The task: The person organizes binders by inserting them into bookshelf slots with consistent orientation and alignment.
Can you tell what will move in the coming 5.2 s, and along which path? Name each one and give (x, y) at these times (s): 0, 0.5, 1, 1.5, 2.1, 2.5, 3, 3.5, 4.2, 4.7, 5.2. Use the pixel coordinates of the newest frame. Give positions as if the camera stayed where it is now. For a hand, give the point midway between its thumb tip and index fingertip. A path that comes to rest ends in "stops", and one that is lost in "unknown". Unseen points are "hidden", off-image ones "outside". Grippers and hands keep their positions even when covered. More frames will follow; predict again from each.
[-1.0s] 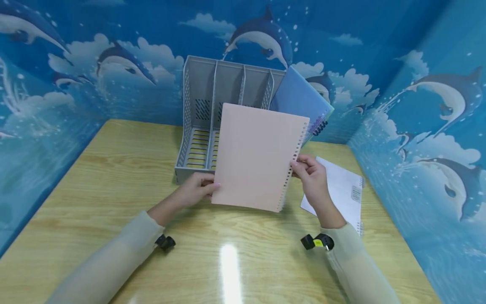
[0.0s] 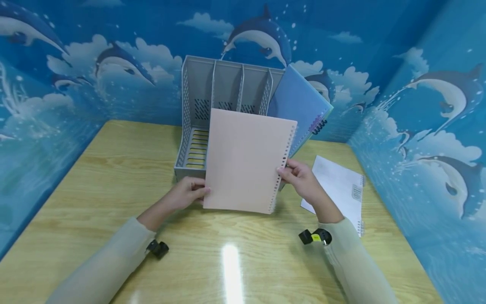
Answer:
pink spiral notebook: (248, 161) (249, 161) (251, 158) (253, 156) (259, 148) (268, 137) (277, 129) (285, 124) (286, 119) (287, 107) (286, 104)
left hand: (206, 195) (208, 190) (178, 152) (177, 152) (182, 154) (182, 154) unknown
right hand: (276, 165) (275, 167) (277, 165) (279, 164) (284, 160) (291, 153) (296, 149) (300, 146) (297, 141) (293, 134) (291, 129)

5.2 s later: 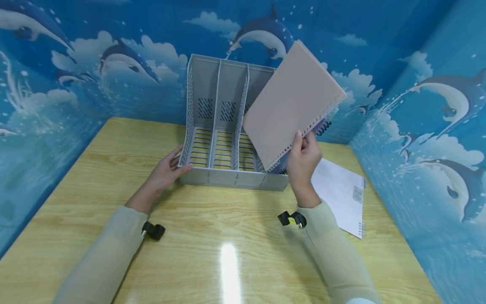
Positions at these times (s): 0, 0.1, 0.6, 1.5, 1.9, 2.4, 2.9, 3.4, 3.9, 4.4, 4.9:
pink spiral notebook: (292, 105) (291, 104) (285, 106) (272, 111) (266, 113) stops
right hand: (297, 130) (296, 131) (290, 132) (276, 131) (271, 132) (270, 136) (267, 138) (264, 142) (261, 139) stops

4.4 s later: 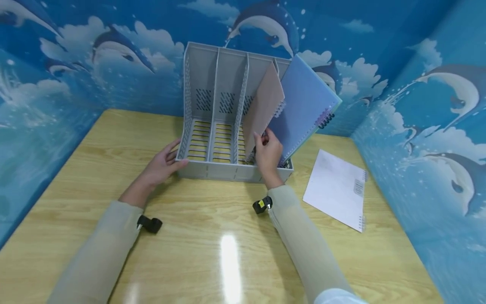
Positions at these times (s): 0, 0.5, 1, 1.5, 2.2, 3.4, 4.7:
right hand: (258, 129) (259, 130) (261, 128) (263, 126) (269, 127) (320, 131) (377, 142)

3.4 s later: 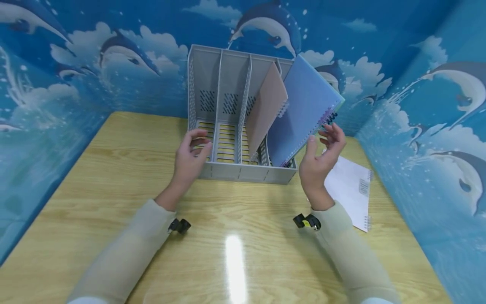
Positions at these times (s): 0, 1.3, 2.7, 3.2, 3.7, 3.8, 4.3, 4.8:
white spiral notebook: (348, 191) (348, 191) (348, 191) (348, 191) (348, 191) (348, 191) (339, 189) (337, 188)
left hand: (207, 138) (282, 169) (304, 197) (301, 192) (299, 190) (299, 189) (302, 189) (307, 190)
right hand: (323, 130) (381, 141) (361, 161) (362, 172) (359, 178) (358, 178) (359, 182) (363, 185)

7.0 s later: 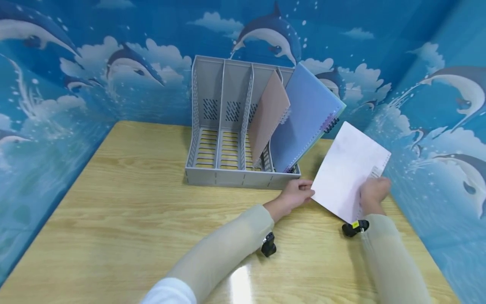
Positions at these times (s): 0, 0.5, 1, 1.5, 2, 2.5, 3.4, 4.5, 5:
white spiral notebook: (350, 173) (352, 166) (354, 163) (351, 161) (344, 157) (333, 152) (295, 147) (253, 145) (251, 146)
left hand: (315, 188) (313, 186) (310, 186) (308, 186) (294, 185) (279, 179) (254, 175) (210, 172) (209, 174)
right hand: (379, 180) (386, 171) (389, 167) (387, 162) (382, 159) (372, 156) (338, 149) (292, 145) (284, 150)

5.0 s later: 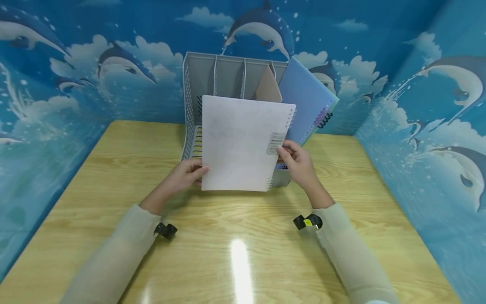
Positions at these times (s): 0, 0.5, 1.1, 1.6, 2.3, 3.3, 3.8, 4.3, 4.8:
white spiral notebook: (244, 144) (239, 144) (246, 140) (260, 126) (272, 114) (298, 100) (304, 99) (305, 96) (297, 95)
left hand: (202, 172) (203, 174) (206, 164) (179, 144) (188, 150) stops
right hand: (276, 147) (269, 155) (273, 152) (283, 146) (291, 141) (309, 136) (312, 136) (309, 134) (299, 130)

